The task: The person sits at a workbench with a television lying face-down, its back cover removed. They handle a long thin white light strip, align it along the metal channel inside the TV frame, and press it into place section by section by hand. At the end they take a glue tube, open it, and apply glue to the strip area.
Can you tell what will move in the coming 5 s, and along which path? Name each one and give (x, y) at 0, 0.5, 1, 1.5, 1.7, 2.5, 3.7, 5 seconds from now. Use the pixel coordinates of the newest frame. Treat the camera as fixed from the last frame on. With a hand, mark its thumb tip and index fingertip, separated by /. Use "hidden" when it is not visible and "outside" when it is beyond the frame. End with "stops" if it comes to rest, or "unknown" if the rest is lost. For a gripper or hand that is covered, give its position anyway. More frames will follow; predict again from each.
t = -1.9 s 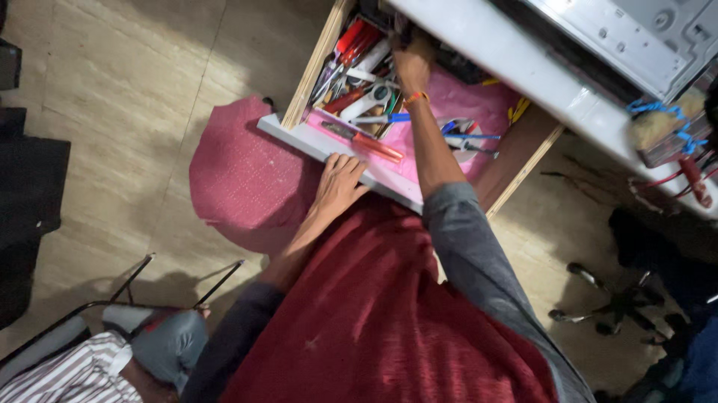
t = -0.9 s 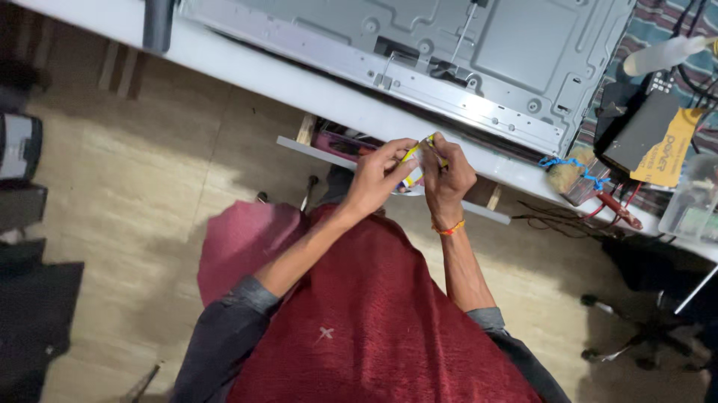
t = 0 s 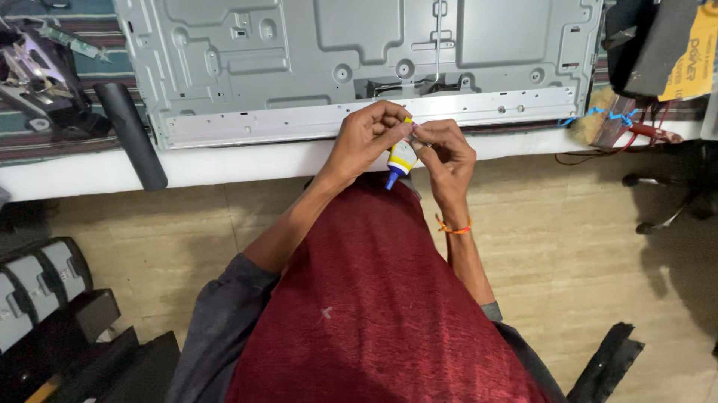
yellow and white glue tube: (403, 151) (409, 163) (416, 144) (430, 144) (438, 140) (408, 131) stops
small blue glue cap: (390, 182) (390, 162) (389, 143) (317, 133) (288, 129) hidden hidden hidden
left hand: (405, 131)/(408, 121) (412, 153)/(422, 136) (387, 145)/(384, 140) (335, 124)/(345, 135) (280, 124)/(287, 151) (292, 148)/(289, 167) stops
right hand: (419, 145)/(418, 129) (406, 156)/(398, 144) (421, 142)/(411, 129) (432, 143)/(424, 131) (443, 140)/(437, 127) (413, 130)/(408, 121) stops

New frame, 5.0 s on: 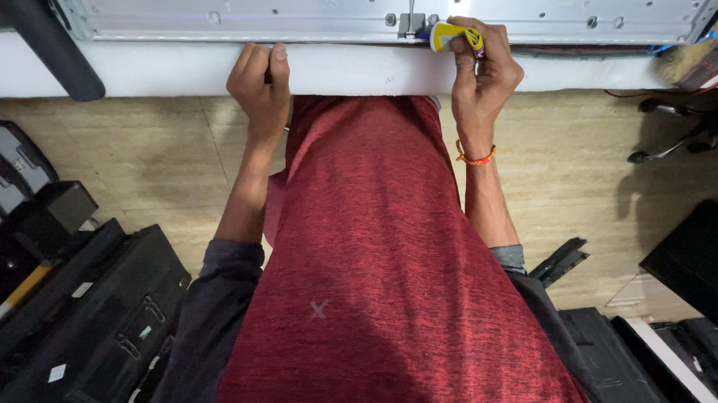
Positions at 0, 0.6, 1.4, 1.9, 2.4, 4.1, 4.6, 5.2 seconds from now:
yellow and white glue tube: (452, 38) (448, 37) (447, 32) (450, 33) (450, 33) hidden hidden outside
left hand: (278, 46)/(273, 73) (278, 45)/(273, 74) (281, 45)/(276, 72) (281, 43)/(275, 70) (279, 42)/(276, 71) (297, 39)/(290, 57) stops

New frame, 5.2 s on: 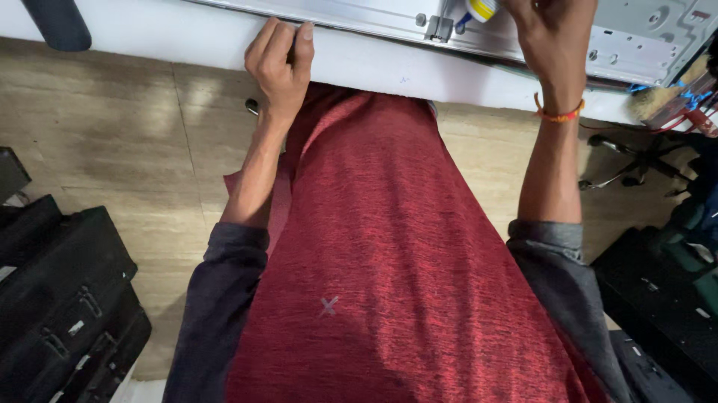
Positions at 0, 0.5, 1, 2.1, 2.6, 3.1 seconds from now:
yellow and white glue tube: (481, 9) (478, 36) (469, 35) (471, 32) (554, 26) (539, 110)
left hand: (306, 24)/(296, 43) (294, 25)/(283, 49) (292, 24)/(284, 48) (294, 25)/(287, 49) (303, 33)/(304, 36) (468, 114)/(476, 98)
right hand: outside (483, 35)/(493, 23) (479, 36)/(487, 19) (476, 31)/(487, 16) (556, 37)/(559, 13) (545, 113)/(562, 98)

